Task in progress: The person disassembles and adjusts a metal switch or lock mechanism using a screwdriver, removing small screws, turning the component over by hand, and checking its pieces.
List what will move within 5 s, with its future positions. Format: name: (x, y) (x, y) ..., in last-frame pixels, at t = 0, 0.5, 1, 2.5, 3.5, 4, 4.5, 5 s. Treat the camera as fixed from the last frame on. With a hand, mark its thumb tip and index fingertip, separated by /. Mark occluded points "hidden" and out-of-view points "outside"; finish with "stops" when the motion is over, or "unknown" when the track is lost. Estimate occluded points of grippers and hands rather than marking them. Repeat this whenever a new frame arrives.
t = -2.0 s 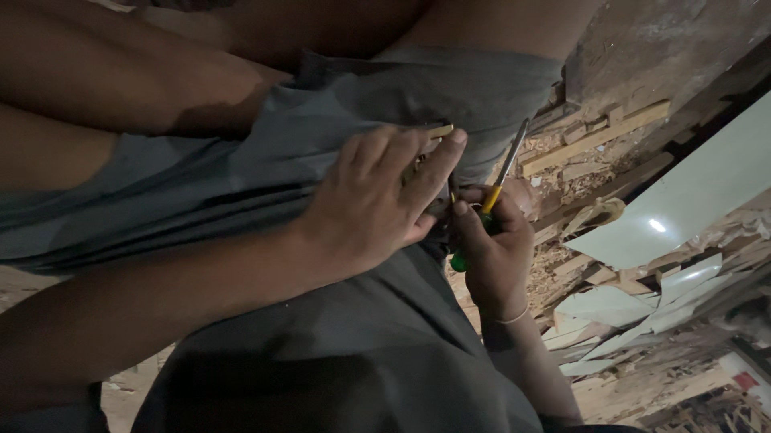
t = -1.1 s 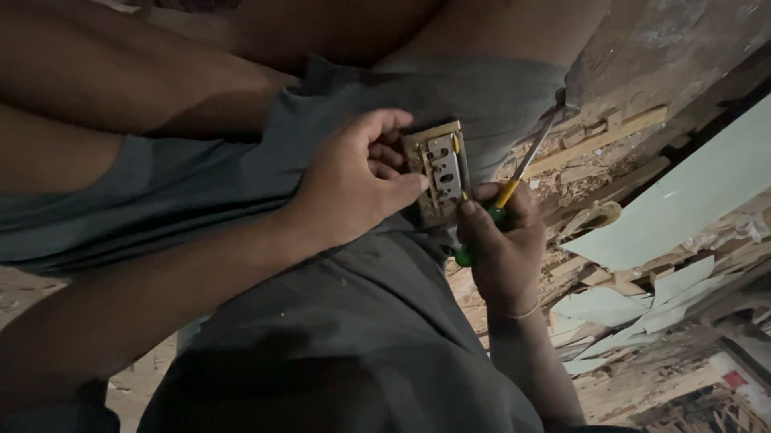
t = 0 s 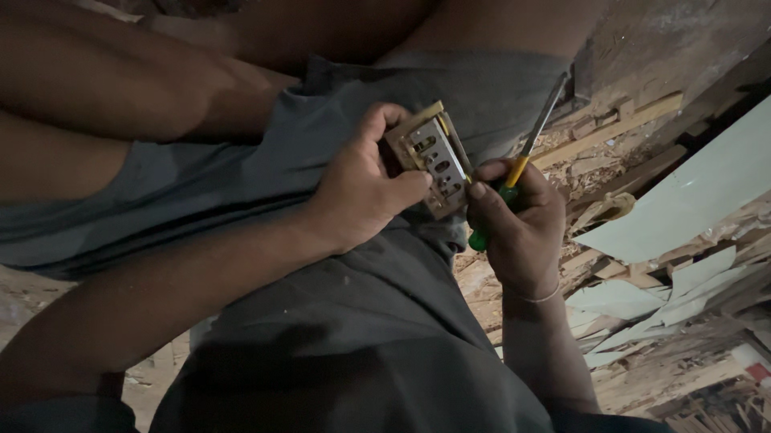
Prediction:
green and yellow screwdriver: (516, 172) (490, 174) (478, 166) (516, 169) (508, 157) (507, 143) (476, 132) (463, 124)
brass rectangular housing: (431, 161) (431, 152) (433, 151) (415, 148) (415, 138) (418, 138) (414, 130) (413, 125)
slotted metal plate: (436, 161) (432, 152) (433, 151) (414, 151) (413, 139) (416, 141) (414, 130) (414, 126)
left hand: (427, 178)/(420, 131) (423, 176)/(417, 131) (424, 176)/(419, 131) (406, 161)/(400, 122) (406, 155)/(393, 117) (408, 156)/(397, 117) (411, 156)/(402, 116) (404, 153)/(404, 119)
right hand: (478, 187)/(481, 176) (447, 191)/(473, 172) (440, 182)/(469, 164) (488, 200)/(507, 150) (469, 190)/(492, 159) (463, 175)/(488, 143) (438, 166)/(466, 125) (432, 162)/(463, 119)

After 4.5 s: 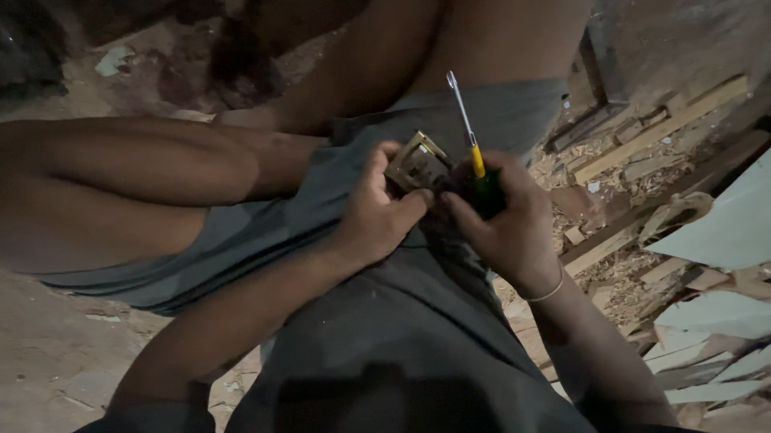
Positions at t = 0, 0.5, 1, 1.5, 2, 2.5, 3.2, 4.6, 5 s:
green and yellow screwdriver: (478, 166) (464, 160) (474, 165) (452, 161) (456, 160) (544, 151) (548, 244) (513, 249) (512, 247)
brass rectangular housing: (424, 171) (422, 167) (427, 171) (424, 169) (422, 167) (431, 175) (438, 175) stops
slotted metal plate: (424, 171) (424, 167) (427, 172) (424, 169) (423, 167) (432, 176) (439, 176) (447, 175) (446, 175)
right hand: (448, 199)/(468, 161) (442, 196)/(463, 157) (448, 199)/(470, 159) (439, 196)/(462, 158) (439, 191)/(463, 155) (530, 203)/(546, 148) (606, 293)/(645, 265) (566, 320)/(584, 308) (582, 317)/(589, 313)

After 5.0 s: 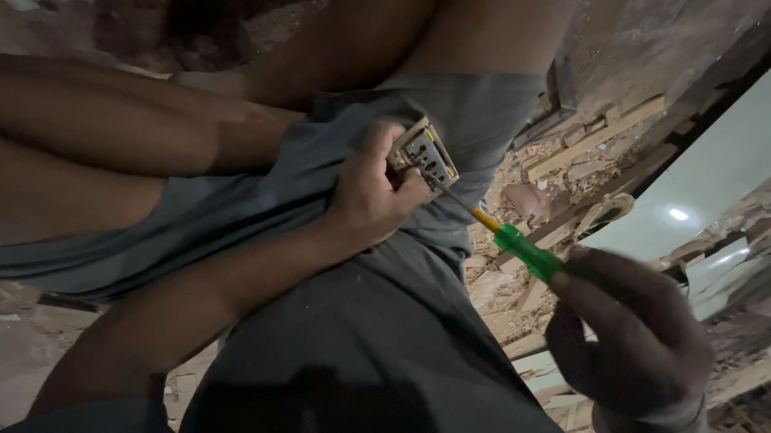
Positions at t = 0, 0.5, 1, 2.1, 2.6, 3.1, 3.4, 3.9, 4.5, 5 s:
green and yellow screwdriver: (494, 226) (504, 228) (502, 241) (498, 240) (490, 232) (507, 226) (503, 226) (498, 228) (481, 224) (498, 226)
left hand: (418, 171)/(407, 139) (419, 175)/(409, 143) (421, 182)/(417, 153) (423, 180)/(420, 151) (422, 178)/(414, 154) (421, 173)/(415, 151) (424, 173)/(416, 147) stops
right hand: (555, 289)/(563, 284) (545, 294)/(549, 264) (525, 288)/(544, 239) (524, 276)/(513, 246) (511, 273)/(490, 232) (533, 222)/(507, 219) (529, 272)/(516, 224) (519, 267)/(498, 235) (500, 261)/(480, 217) (533, 241)/(507, 222)

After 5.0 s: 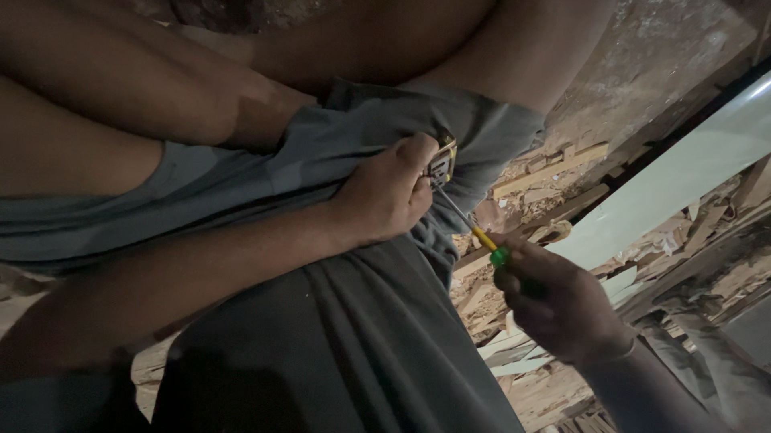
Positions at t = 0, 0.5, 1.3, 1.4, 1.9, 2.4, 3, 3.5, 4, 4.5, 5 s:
green and yellow screwdriver: (489, 243) (486, 245) (487, 255) (489, 247) (484, 248) (473, 242) (494, 243) (489, 250) (483, 249) (481, 246) (469, 254)
brass rectangular housing: (442, 166) (443, 171) (445, 174) (443, 173) (436, 169) (435, 169) (437, 170) (436, 173) (433, 173) stops
slotted metal plate: (440, 170) (442, 174) (442, 178) (442, 176) (434, 172) (434, 173) (435, 175) (435, 175) (433, 177) (430, 178) (427, 179)
left hand: (426, 181)/(427, 157) (427, 184)/(424, 166) (428, 188)/(426, 170) (428, 186)/(425, 167) (420, 182)/(420, 160) (420, 182)/(419, 157) (423, 184)/(422, 153) (422, 183)/(422, 151) (421, 185)/(418, 159) (417, 185)/(415, 154) (414, 186)/(411, 167)
right hand: (520, 261)/(495, 240) (508, 279)/(498, 249) (503, 301)/(504, 250) (504, 281)/(497, 250) (495, 277)/(477, 247) (482, 275)/(474, 239) (503, 277)/(497, 240) (493, 298)/(488, 245) (509, 323)/(515, 286) (528, 316)/(542, 286) (506, 319)/(522, 298)

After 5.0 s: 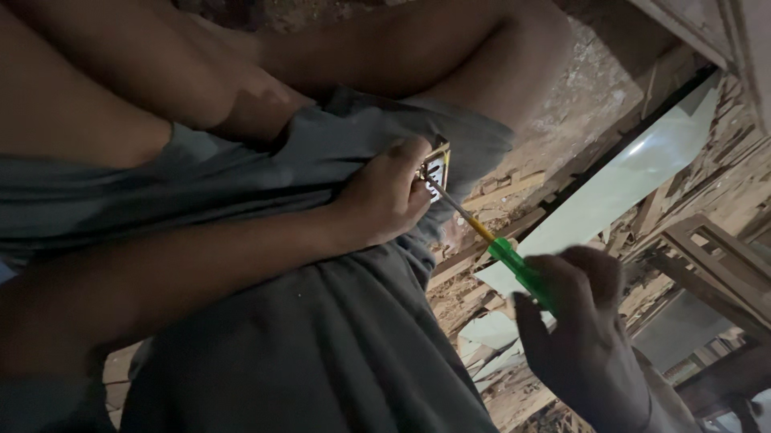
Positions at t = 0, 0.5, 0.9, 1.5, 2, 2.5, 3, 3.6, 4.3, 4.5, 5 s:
green and yellow screwdriver: (487, 236) (489, 234) (481, 239) (496, 247) (490, 248) (490, 248) (477, 232) (513, 241) (467, 130) (462, 130) (470, 131)
brass rectangular housing: (435, 172) (435, 172) (440, 176) (448, 176) (449, 173) (447, 171) (436, 169) (436, 170) (387, 152) (385, 152) (396, 140)
slotted metal plate: (434, 176) (433, 174) (436, 182) (442, 187) (443, 186) (443, 182) (432, 178) (436, 172) (388, 154) (383, 154) (389, 162)
left hand: (421, 182)/(420, 164) (420, 182)/(421, 158) (422, 188)/(425, 162) (429, 195)/(434, 165) (432, 196)/(434, 170) (433, 195)/(438, 170) (422, 190)/(428, 167) (422, 177)/(420, 141) (377, 174)/(345, 83) (408, 214)/(380, 97) (410, 202)/(386, 109)
right hand: (521, 294)/(541, 269) (536, 293)/(558, 265) (495, 286)/(487, 244) (501, 288)/(508, 252) (502, 286)/(493, 253) (501, 278)/(498, 239) (487, 252)/(475, 223) (536, 254)/(496, 255) (438, 176)/(400, 137) (436, 175)/(401, 134) (434, 173)/(405, 131)

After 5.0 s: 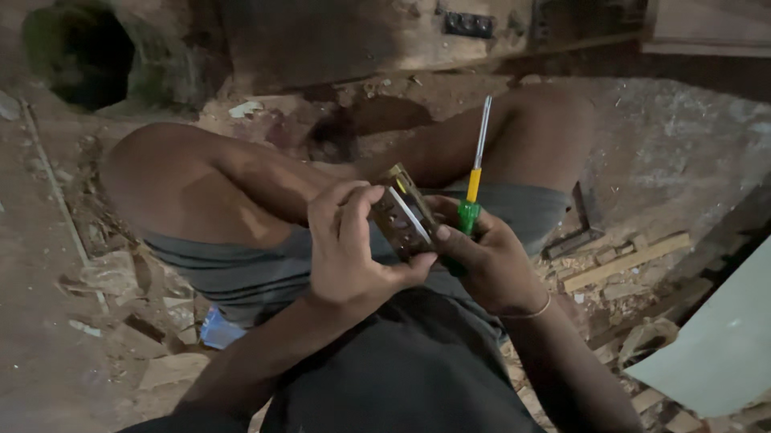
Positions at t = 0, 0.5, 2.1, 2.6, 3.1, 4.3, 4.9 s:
green and yellow screwdriver: (472, 192) (510, 168) hidden hidden hidden (468, 212) (439, 286)
brass rectangular housing: (412, 209) (448, 192) hidden hidden hidden (424, 225) (483, 253)
slotted metal plate: (401, 224) (311, 180) outside outside outside (389, 203) (340, 232)
left hand: (425, 254)/(374, 186) (238, 188)/(357, 165) outside outside outside (390, 222)/(395, 185) (284, 174)/(345, 198)
right hand: (441, 229)/(425, 203) (466, 219)/(454, 192) unknown

